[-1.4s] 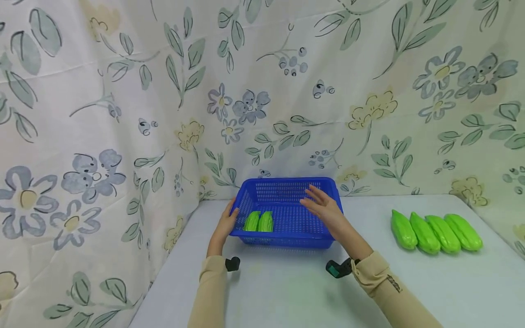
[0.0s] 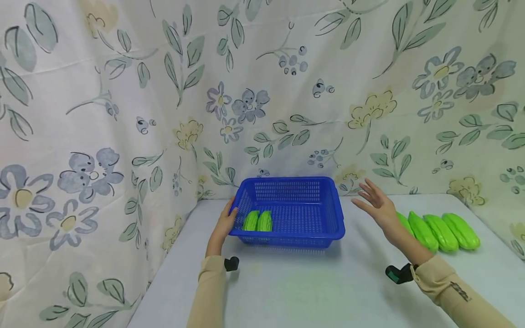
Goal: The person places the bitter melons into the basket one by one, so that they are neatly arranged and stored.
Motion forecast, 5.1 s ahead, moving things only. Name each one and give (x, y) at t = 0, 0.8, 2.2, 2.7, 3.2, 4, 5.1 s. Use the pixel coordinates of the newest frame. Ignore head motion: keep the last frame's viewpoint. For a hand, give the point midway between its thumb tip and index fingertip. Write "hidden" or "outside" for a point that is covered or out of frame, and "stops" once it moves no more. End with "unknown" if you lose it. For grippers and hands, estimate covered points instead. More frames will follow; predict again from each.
green bitter melon: (404, 224) (404, 224) (389, 229) (386, 227) (386, 221) (377, 205) (345, 188)
right hand: (362, 188) (395, 198) (395, 213) (391, 215) (391, 209) (383, 192) (351, 178)

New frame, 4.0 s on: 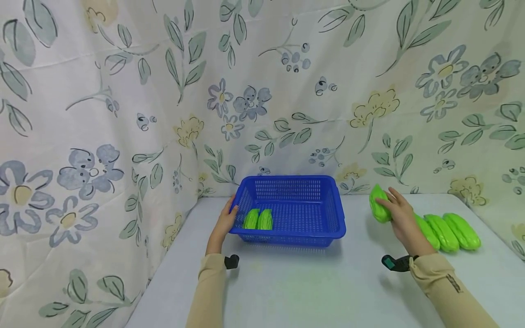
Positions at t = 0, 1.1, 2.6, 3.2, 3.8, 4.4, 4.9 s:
green bitter melon: (379, 204) (347, 187) (303, 188) (290, 192) (283, 199) (279, 205) (279, 210)
right hand: (384, 191) (353, 177) (306, 176) (292, 181) (286, 188) (281, 195) (281, 200)

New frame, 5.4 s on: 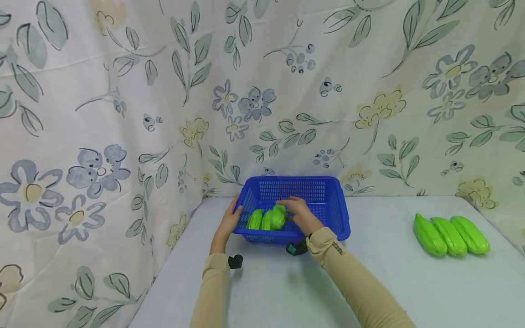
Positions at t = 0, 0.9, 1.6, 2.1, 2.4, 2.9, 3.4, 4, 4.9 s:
right hand: (284, 201) (284, 202) (283, 203) (283, 203) (284, 203) (290, 202) (306, 203) (338, 202) (393, 205)

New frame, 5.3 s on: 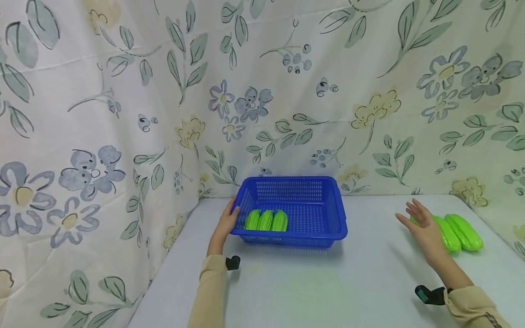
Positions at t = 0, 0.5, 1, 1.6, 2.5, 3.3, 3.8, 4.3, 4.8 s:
green bitter melon: (415, 220) (415, 220) (415, 220) (421, 231) (419, 227) (407, 217) (396, 212) (385, 206) (369, 199)
right hand: (409, 208) (432, 216) (433, 221) (424, 224) (424, 221) (413, 214) unknown

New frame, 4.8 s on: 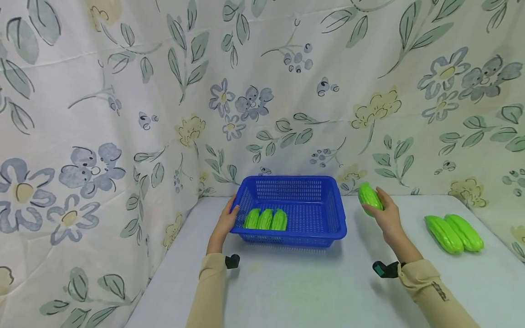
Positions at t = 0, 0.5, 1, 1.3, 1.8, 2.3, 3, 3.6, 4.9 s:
green bitter melon: (370, 199) (351, 190) (332, 186) (322, 185) (309, 187) (300, 190) (292, 197) (294, 207) (293, 221)
right hand: (373, 195) (354, 188) (334, 183) (325, 183) (311, 184) (301, 186) (293, 193) (295, 201) (298, 205)

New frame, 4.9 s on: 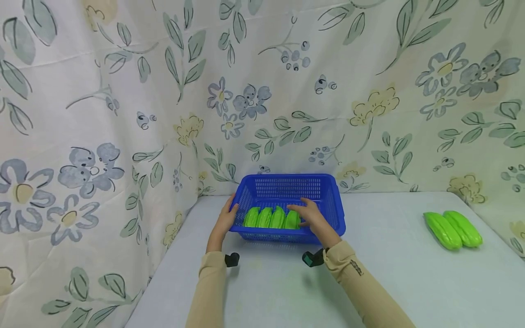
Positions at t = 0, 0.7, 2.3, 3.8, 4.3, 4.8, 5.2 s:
green bitter melon: (443, 231) (443, 231) (443, 231) (443, 231) (438, 228) (433, 226) (426, 223)
right hand: (297, 204) (303, 199) (396, 196) (455, 214) unknown

